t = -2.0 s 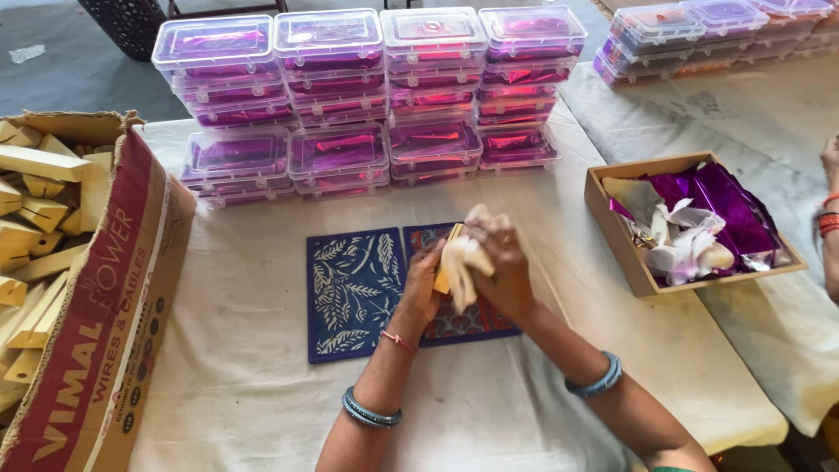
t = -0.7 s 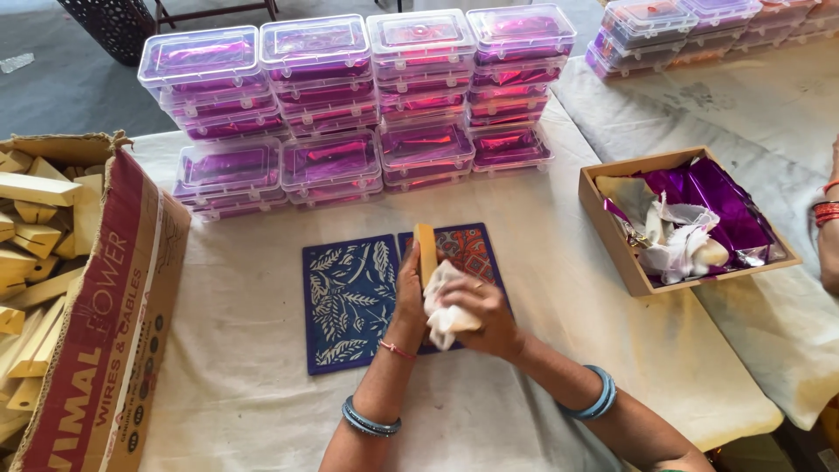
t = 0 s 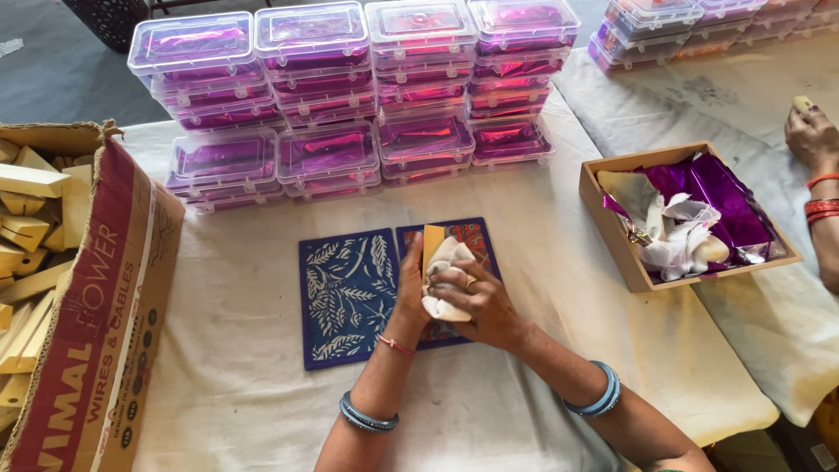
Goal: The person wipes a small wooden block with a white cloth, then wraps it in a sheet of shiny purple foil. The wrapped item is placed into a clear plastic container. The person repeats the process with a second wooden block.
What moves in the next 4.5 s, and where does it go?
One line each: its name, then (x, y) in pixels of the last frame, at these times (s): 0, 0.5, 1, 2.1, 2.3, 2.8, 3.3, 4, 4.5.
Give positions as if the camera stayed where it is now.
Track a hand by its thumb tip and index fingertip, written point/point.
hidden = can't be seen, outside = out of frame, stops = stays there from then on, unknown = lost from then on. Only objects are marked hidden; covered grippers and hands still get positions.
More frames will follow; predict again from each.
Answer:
small grooved wooden block: (433, 254) (441, 257) (453, 274) (460, 285) (462, 283) (453, 275) (434, 263) (433, 262) (442, 263)
white wiping cloth: (448, 281) (458, 268) (481, 259) (484, 260) (491, 258) (476, 265) (459, 278) (458, 286) (479, 266)
left hand: (415, 233)/(451, 241) (436, 239)/(457, 239) (449, 247)/(462, 250) (472, 263)/(483, 257) (470, 260)/(482, 264) (452, 248)/(470, 251) (424, 239)/(443, 242) (424, 240)/(442, 249) (431, 239)/(454, 252)
right hand: (444, 315)/(427, 289) (453, 295)/(443, 275) (470, 264)/(472, 240) (478, 257)/(475, 241) (482, 246)/(480, 245) (465, 260)/(467, 242) (453, 287)/(450, 269) (452, 298)/(448, 279) (472, 266)/(478, 250)

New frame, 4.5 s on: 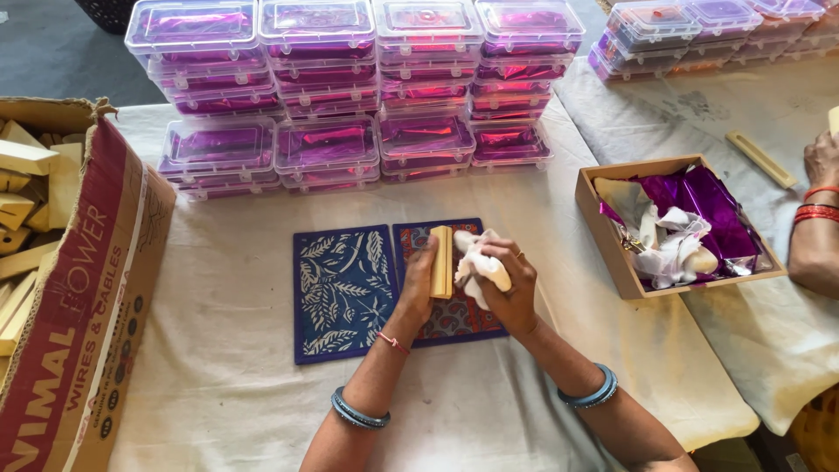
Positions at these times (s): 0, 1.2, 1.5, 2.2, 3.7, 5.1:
small grooved wooden block: (442, 262) (447, 276) (445, 272) (446, 272) (452, 280) (429, 262)
white wiping cloth: (481, 266) (468, 266) (464, 270) (463, 268) (482, 259) (453, 279)
left hand: (432, 237)/(454, 251) (447, 247)/(463, 253) (443, 242)/(461, 248) (443, 242)/(460, 251) (459, 252)/(473, 267) (425, 236)/(431, 234)
right hand: (474, 266)/(481, 251) (456, 271)/(460, 255) (451, 278)/(453, 259) (453, 277)/(454, 257) (471, 252)/(474, 242) (431, 297)/(443, 267)

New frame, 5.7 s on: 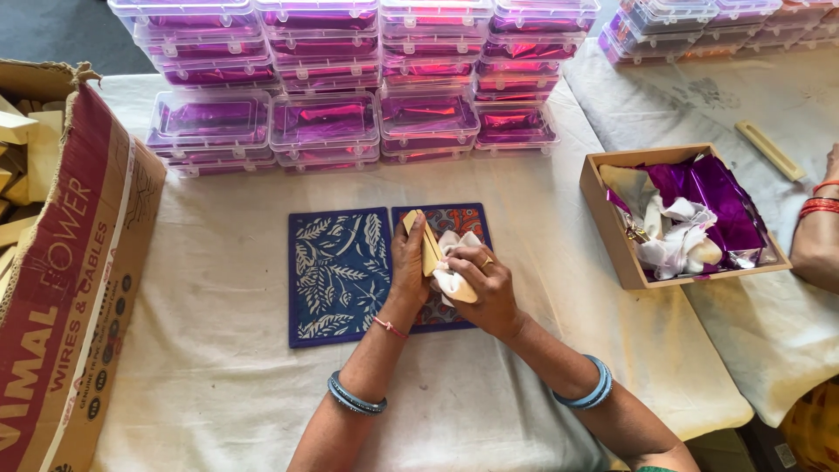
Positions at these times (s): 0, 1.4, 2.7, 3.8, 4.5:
small grooved wooden block: (423, 244) (424, 244) (444, 268) (441, 255) (440, 255)
white wiping cloth: (454, 270) (451, 270) (469, 249) (458, 263) (453, 272)
left hand: (419, 216)/(422, 218) (407, 218)/(426, 223) (440, 225)/(462, 219) (435, 222)/(458, 226) (446, 229)/(456, 228)
right hand: (441, 285)/(445, 260) (438, 284)/(444, 257) (461, 261)/(459, 230) (446, 281)/(444, 259) (439, 287)/(441, 269)

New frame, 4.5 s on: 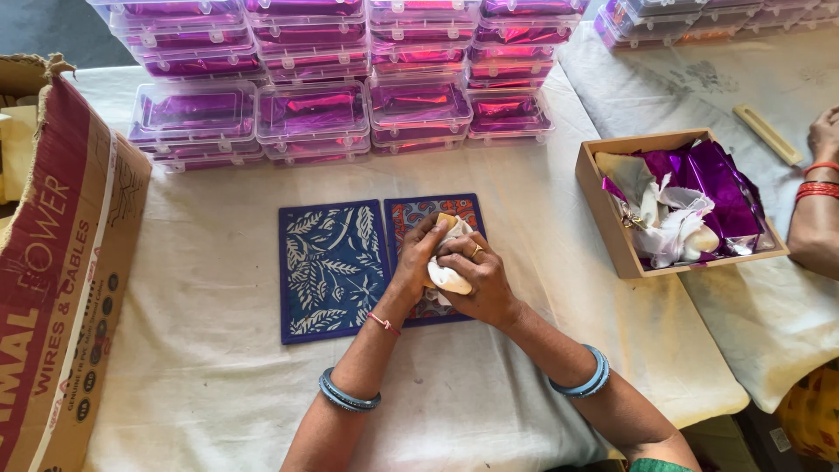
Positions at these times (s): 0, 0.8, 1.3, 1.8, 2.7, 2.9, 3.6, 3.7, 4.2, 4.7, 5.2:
small grooved wooden block: (438, 248) (439, 246) (440, 244) (440, 241) (439, 249) (450, 250) (447, 253) (449, 256) (457, 269) (435, 244) (428, 242)
white wiping cloth: (451, 265) (449, 266) (452, 265) (450, 265) (455, 256) (477, 242) (468, 253) (469, 255) (485, 256) (459, 270) (448, 283)
left hand: (443, 221)/(454, 220) (441, 217)/(455, 219) (444, 219)/(456, 220) (445, 218)/(455, 219) (429, 212)/(459, 209) (446, 218)/(466, 218) (439, 217)/(467, 232) (441, 218)/(469, 238) (481, 248)/(478, 258) (437, 214)/(450, 218) (423, 212)/(437, 217)
right hand: (437, 281)/(438, 262) (435, 282)/(437, 261) (437, 280)/(438, 261) (439, 277)/(439, 259) (447, 269)/(448, 248) (465, 243)/(472, 214) (452, 259)/(454, 232) (456, 251)/(460, 221) (478, 230)/(477, 226) (446, 249)/(452, 218) (429, 271)/(439, 232)

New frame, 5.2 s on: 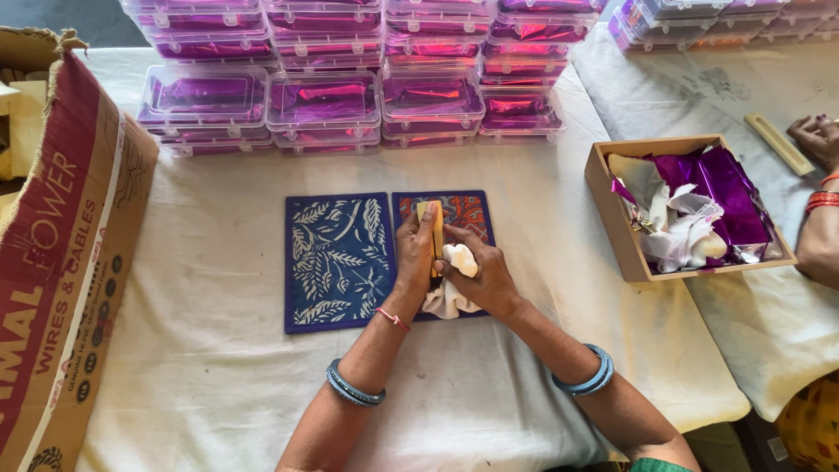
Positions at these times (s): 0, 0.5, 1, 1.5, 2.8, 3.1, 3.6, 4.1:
white wiping cloth: (454, 278) (454, 278) (453, 278) (452, 278) (451, 275) (454, 271) (459, 273) (484, 243)
left hand: (430, 206)/(443, 212) (429, 203)/(438, 211) (432, 205)/(441, 215) (441, 208)/(446, 218) (442, 206)/(443, 224) (438, 206)/(451, 221) (424, 203)/(439, 200) (441, 211)/(418, 187)
right hand: (435, 265)/(446, 227) (438, 262)/(445, 237) (437, 264)/(446, 240) (437, 264)/(447, 243) (438, 263)/(447, 241) (442, 254)/(453, 238) (446, 252)/(457, 238) (484, 215)/(490, 213)

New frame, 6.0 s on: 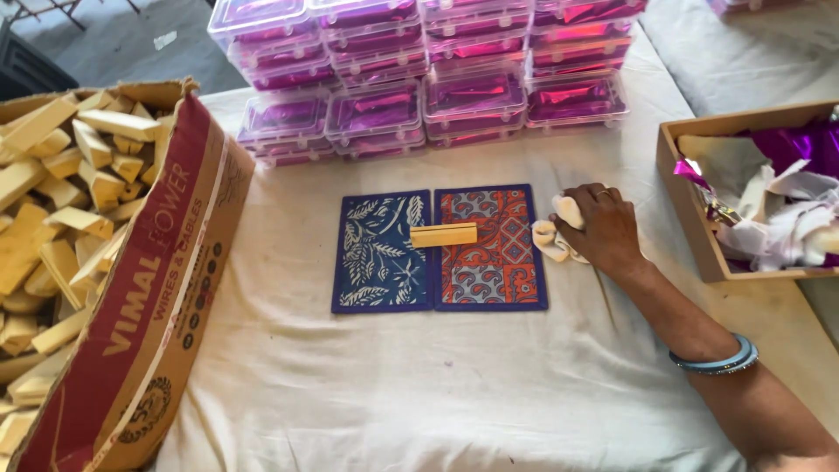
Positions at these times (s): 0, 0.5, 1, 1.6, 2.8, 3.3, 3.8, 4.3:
white wiping cloth: (558, 231) (563, 231) (553, 230) (586, 218) stops
shiny purple foil sheet: hidden hidden hidden (351, 293) (477, 265) (458, 270) (445, 268) (470, 264)
right hand: (554, 219)/(567, 195) (558, 224)/(568, 201) (552, 221)/(562, 195) (533, 238)/(537, 213) (531, 249)/(518, 243) (523, 243)/(516, 237) (514, 249)/(512, 255) (527, 249)/(527, 256)

